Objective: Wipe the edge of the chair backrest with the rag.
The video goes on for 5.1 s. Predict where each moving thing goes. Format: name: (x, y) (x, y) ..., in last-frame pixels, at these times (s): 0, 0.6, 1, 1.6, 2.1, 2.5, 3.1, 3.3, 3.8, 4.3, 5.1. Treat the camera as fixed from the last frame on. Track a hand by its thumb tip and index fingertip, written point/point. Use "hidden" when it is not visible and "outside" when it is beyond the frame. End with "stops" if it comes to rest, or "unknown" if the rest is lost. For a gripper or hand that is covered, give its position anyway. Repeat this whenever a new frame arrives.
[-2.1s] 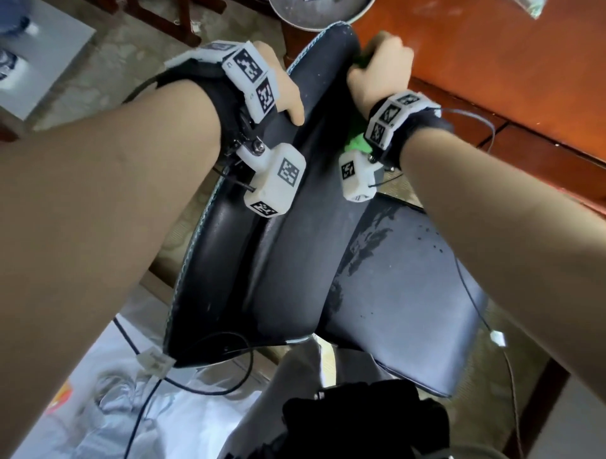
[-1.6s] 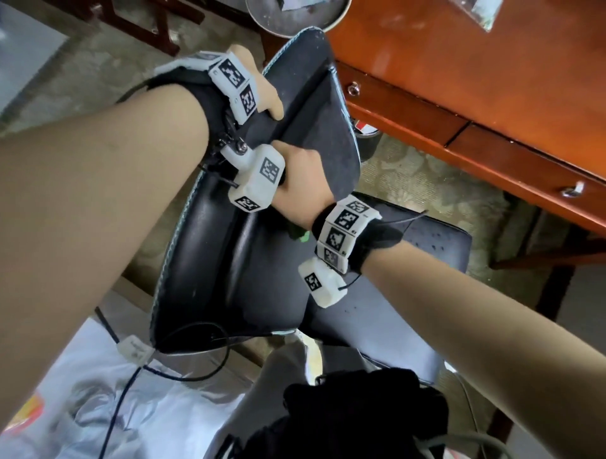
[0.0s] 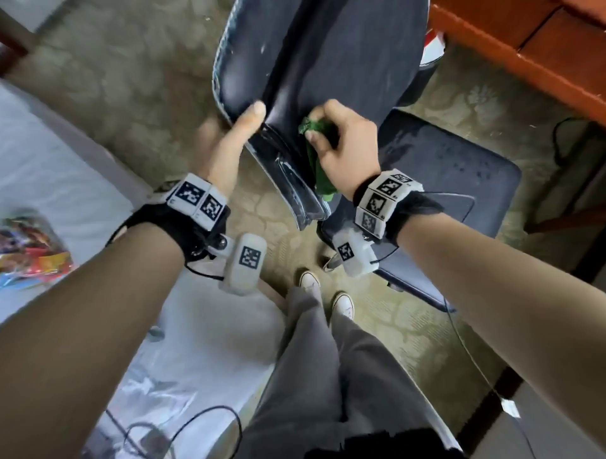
green rag: (318, 159) (308, 174) (312, 197) (319, 208) (323, 218) (336, 235) (323, 244) (327, 243) (326, 244) (328, 247) (367, 293)
black leather swivel chair: (369, 123) (350, 154) (353, 160) (350, 176) (348, 186) (349, 190) (358, 196) (359, 197) (359, 194) (358, 198) (383, 284)
left hand: (260, 101)/(252, 111) (278, 147)/(265, 162) (286, 155)/(275, 168) (289, 153)/(281, 166) (289, 154)/(281, 162) (295, 171)/(284, 171) (318, 189)/(303, 184) (318, 189)/(301, 183) (318, 188)/(301, 182) (320, 192)/(295, 183) (355, 292)/(319, 265)
right hand: (315, 135)/(315, 128) (310, 169)/(310, 167) (316, 172)/(316, 169) (327, 193)/(327, 192) (329, 204)/(329, 203) (343, 226)/(340, 222) (336, 232)/(332, 228) (338, 227)/(337, 227) (338, 229)/(336, 228) (340, 234)/(337, 233) (373, 274)/(375, 278)

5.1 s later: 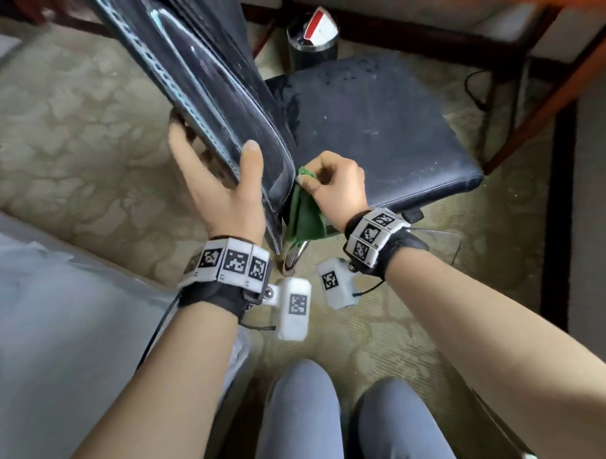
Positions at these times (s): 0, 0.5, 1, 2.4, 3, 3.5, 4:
green rag: (306, 210) (299, 228) (308, 228) (344, 193) (339, 189) (338, 176) (326, 194)
black leather swivel chair: (294, 128) (313, 193) (315, 203) (310, 179) (308, 171) (305, 166) (301, 178)
left hand: (248, 143)/(180, 120) (253, 173)/(220, 147) (266, 182)/(226, 146) (315, 192)/(265, 155) (316, 186)/(270, 162) (312, 186)/(267, 161) (291, 184)/(242, 155)
right hand: (304, 177)/(307, 179) (295, 202)/(297, 207) (309, 196)/(309, 199) (341, 131)/(348, 132) (333, 115)/(333, 111) (330, 100)/(330, 96) (320, 141)/(323, 122)

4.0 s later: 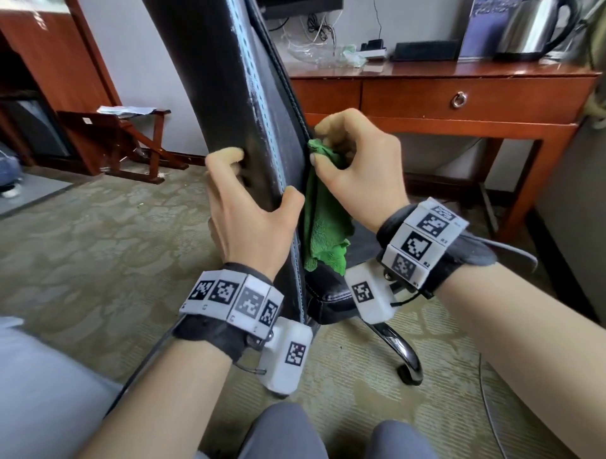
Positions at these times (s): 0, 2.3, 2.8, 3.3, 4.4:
green rag: (328, 213) hidden (266, 211) (288, 272) (303, 298)
black leather swivel chair: (303, 185) hidden hidden (318, 208) (324, 224)

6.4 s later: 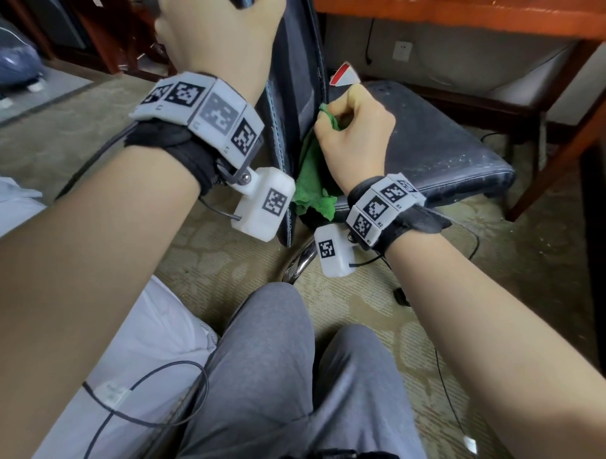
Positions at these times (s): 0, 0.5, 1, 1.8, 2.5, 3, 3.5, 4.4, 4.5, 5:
green rag: (313, 170) (312, 172) (310, 174) (305, 210) (293, 207) (307, 207) (288, 253) (279, 251) (275, 245) (267, 243)
black leather swivel chair: hidden hidden (327, 118) (324, 124) (323, 125) (323, 128) (323, 128) (331, 171) (331, 172) (325, 169)

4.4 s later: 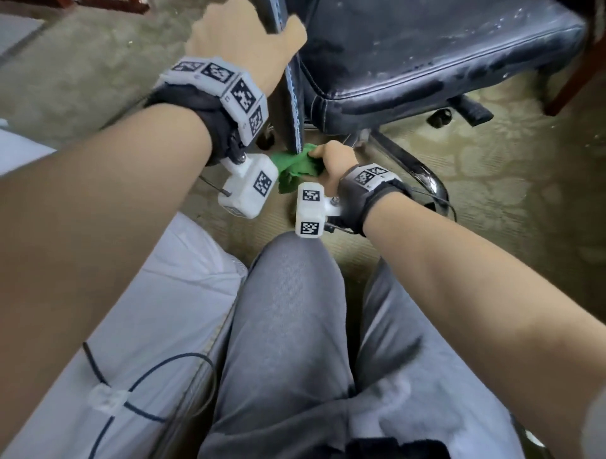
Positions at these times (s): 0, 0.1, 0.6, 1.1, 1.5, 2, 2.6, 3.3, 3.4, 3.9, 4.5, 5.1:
green rag: (296, 167) (291, 159) (283, 152) (298, 172) (274, 150) (303, 163) (282, 151) (286, 144) (287, 133) (294, 137) (283, 106) (282, 132)
black leather swivel chair: (350, 47) (351, 48) (344, 42) (339, 36) (340, 35) (327, 21) (317, 32) (315, 28) (315, 29) (316, 24) (319, 22) (314, 27)
left hand: (293, 17)/(261, 45) (293, 21)/(257, 45) (297, 18)/(250, 50) (289, 26)/(243, 53) (286, 26)/(242, 50) (266, 23)/(228, 43) (260, 23)/(231, 50) (260, 22)/(233, 53) (261, 20)/(233, 55) (258, 22)/(229, 55) (259, 21)/(227, 53) (256, 22)/(223, 55)
right hand: (310, 162)/(307, 159) (310, 160)/(304, 152) (303, 144)/(303, 134) (312, 161)/(312, 158) (299, 138)/(302, 139) (297, 143)/(304, 148) (295, 129)/(284, 125) (292, 102)/(289, 85) (291, 88)/(286, 71) (298, 103)/(298, 103) (282, 60)/(281, 54) (287, 93)/(284, 92)

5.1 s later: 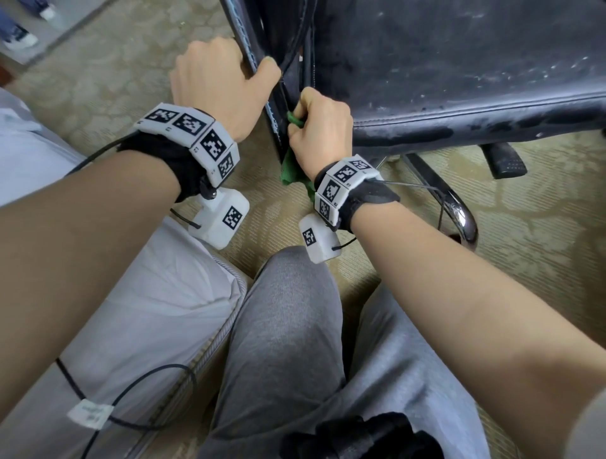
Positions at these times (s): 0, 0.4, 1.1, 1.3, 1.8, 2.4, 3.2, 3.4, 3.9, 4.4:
green rag: (293, 161) (293, 152) (293, 162) (293, 166) (298, 191) (317, 212) (348, 218) (364, 220) (374, 206) (382, 188)
black leather swivel chair: (341, 52) (342, 45) (342, 59) (343, 61) (352, 64) (371, 68) (397, 30) (406, 19) (416, 13) outside
left hand: (269, 56)/(232, 89) (268, 53)/(231, 84) (269, 57)/(237, 89) (268, 58)/(234, 89) (277, 62)/(244, 92) (324, 72)/(270, 101) (392, 83)/(326, 104) (417, 88)/(357, 105) (422, 90)/(367, 101) (446, 82)/(369, 131)
right hand: (302, 122)/(299, 120) (301, 103)/(298, 102) (301, 118)/(301, 118) (300, 119)/(299, 118) (307, 161)/(306, 157) (336, 176)/(334, 176) (354, 185)/(366, 187) (376, 185)/(383, 194) (389, 167)/(400, 183) (405, 135)/(418, 153)

